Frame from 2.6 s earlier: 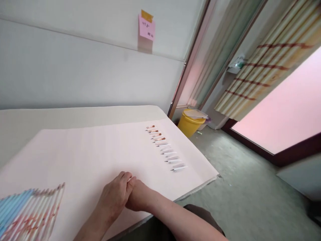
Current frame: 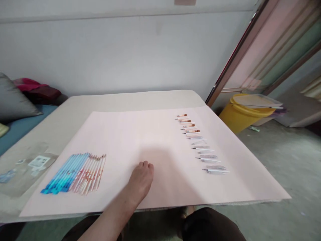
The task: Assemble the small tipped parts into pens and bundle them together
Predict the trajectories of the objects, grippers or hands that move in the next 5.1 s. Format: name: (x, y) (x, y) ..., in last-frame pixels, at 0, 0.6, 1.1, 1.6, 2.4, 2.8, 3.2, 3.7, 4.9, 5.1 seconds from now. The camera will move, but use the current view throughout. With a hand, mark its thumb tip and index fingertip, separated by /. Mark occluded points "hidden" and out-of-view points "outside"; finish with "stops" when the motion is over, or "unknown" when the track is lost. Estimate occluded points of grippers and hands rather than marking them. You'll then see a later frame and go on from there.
white pen refill with dark tip: (216, 171) (216, 171) (216, 171) (216, 171) (216, 171) (216, 171) (216, 171) (211, 170) (155, 155) (158, 157)
gray pen grip tip: (215, 173) (215, 173) (215, 173) (215, 173) (215, 173) (215, 173) (215, 173) (212, 172) (155, 157) (155, 157)
left hand: (150, 175)/(150, 170) (150, 175)/(150, 170) (149, 174)/(151, 170) (149, 177)/(153, 173) (159, 177)/(162, 168) (155, 176)/(158, 169) (156, 175)/(159, 168) (155, 177)/(158, 171) (149, 171)/(150, 165) (146, 168)/(147, 162)

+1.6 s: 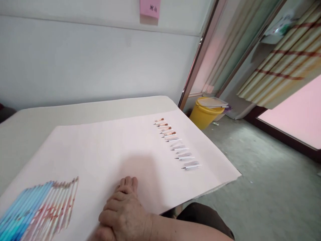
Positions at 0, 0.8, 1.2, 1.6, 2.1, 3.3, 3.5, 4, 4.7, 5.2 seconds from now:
white pen refill with dark tip: (191, 167) (191, 167) (191, 167) (191, 167) (188, 168) (137, 166) (140, 167) (138, 164) (133, 168) (133, 171)
gray pen grip tip: (190, 169) (190, 169) (190, 169) (190, 169) (189, 170) (137, 168) (137, 168) (133, 170) (128, 172) (121, 169)
left hand: (134, 191)/(137, 185) (143, 189)/(146, 178) (139, 188)/(142, 180) (140, 187)/(143, 179) (139, 189)/(142, 181) (132, 185)/(133, 177) (129, 182)/(129, 175) (134, 172)/(133, 170) (133, 172)/(131, 171) (121, 167)/(121, 165)
right hand: (95, 240)/(104, 225) (132, 180)/(133, 179) (191, 156)/(186, 154) (201, 170)/(193, 162) (199, 171)/(193, 166) (142, 170)/(142, 164) (154, 165)/(151, 164) (147, 171)/(146, 169) (136, 178)/(136, 176) (142, 177)/(141, 176)

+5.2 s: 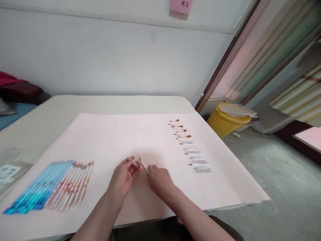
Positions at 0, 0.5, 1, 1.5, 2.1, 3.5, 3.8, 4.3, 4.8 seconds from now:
white pen barrel: (202, 168) (202, 168) (202, 168) (202, 168) (202, 168) (202, 169) (197, 172) (168, 165) (152, 161)
white pen refill with dark tip: (143, 165) (140, 161) (139, 165) (142, 168) (144, 169) (145, 164) (145, 165) (139, 158) (131, 155)
gray pen grip tip: (133, 161) (126, 157) (123, 155) (135, 160) (136, 160) (136, 158) (136, 158) (129, 154) (120, 152)
left hand: (133, 159)/(133, 158) (127, 156)/(126, 153) (122, 153)/(122, 151) (136, 158)/(136, 156) (138, 159)/(138, 158) (139, 158)/(139, 158) (138, 158)/(139, 158) (130, 154)/(130, 154) (124, 151)/(123, 151)
right hand: (152, 173)/(151, 172) (151, 171)/(149, 173) (152, 173)/(149, 175) (151, 173)/(149, 175) (150, 172)/(148, 176) (216, 176)/(210, 172) (207, 180)/(204, 177) (177, 170)/(172, 167) (159, 165)/(154, 162)

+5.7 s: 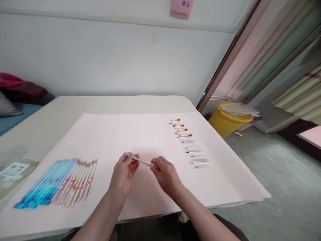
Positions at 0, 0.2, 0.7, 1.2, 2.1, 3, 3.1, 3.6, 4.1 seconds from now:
white pen barrel: (147, 163) (148, 162) (145, 163) (143, 162) (141, 163) stops
left hand: (133, 154)/(132, 155) (133, 154)/(132, 155) (133, 155)/(132, 155) (132, 154)/(132, 154) (135, 155)/(134, 153) (133, 153)/(132, 151) (134, 153)/(131, 148) (133, 153)/(128, 146) (133, 153)/(127, 147)
right hand: (154, 167)/(150, 166) (155, 166)/(151, 165) (154, 167)/(151, 166) (152, 165)/(147, 168) (147, 169)/(145, 174) (145, 170)/(144, 174) stops

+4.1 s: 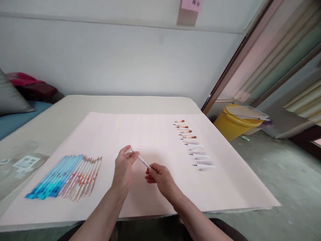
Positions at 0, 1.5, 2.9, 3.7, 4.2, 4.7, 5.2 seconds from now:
white pen barrel: (144, 162) (143, 162) (140, 166) (119, 174) (104, 180) stops
gray pen grip tip: (134, 152) (136, 151) (132, 152) (117, 159) (109, 162) stops
left hand: (137, 152)/(131, 145) (139, 153)/(135, 146) (133, 151)/(131, 148) (114, 166)/(120, 154) (99, 162)/(99, 164) (100, 163)/(99, 166) (111, 162)/(108, 165)
right hand: (148, 167)/(147, 173) (147, 168)/(146, 174) (146, 176)/(145, 177) (147, 173)/(146, 175) (152, 169)/(150, 171) stops

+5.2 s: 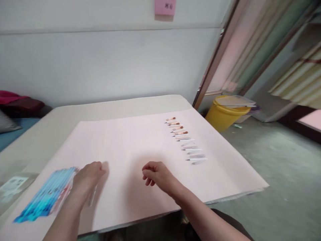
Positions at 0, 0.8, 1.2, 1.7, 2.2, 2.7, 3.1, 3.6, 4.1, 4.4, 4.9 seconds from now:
gray pen grip tip: (196, 163) (196, 163) (196, 163) (192, 162) (155, 168) (151, 165) (150, 165) (143, 163) (144, 163) stops
white pen refill with dark tip: (196, 159) (196, 159) (196, 159) (196, 159) (196, 159) (197, 158) (195, 163) (184, 156) (187, 156) stops
left hand: (103, 170)/(101, 174) (142, 180)/(141, 184) (142, 180)/(142, 184) (144, 180)/(144, 183) (156, 167)/(157, 167) (148, 162)/(149, 161) (148, 162)/(148, 162) (142, 161)/(142, 161) stops
right hand: (144, 172)/(142, 174) (204, 154)/(200, 154) (205, 162)/(201, 159) (194, 165)/(192, 165) (157, 170)/(156, 170) (209, 159)/(207, 152) (207, 165)/(204, 162) (192, 166)/(190, 161) (200, 163)/(196, 162) (200, 161)/(196, 161) (199, 161)/(194, 157)

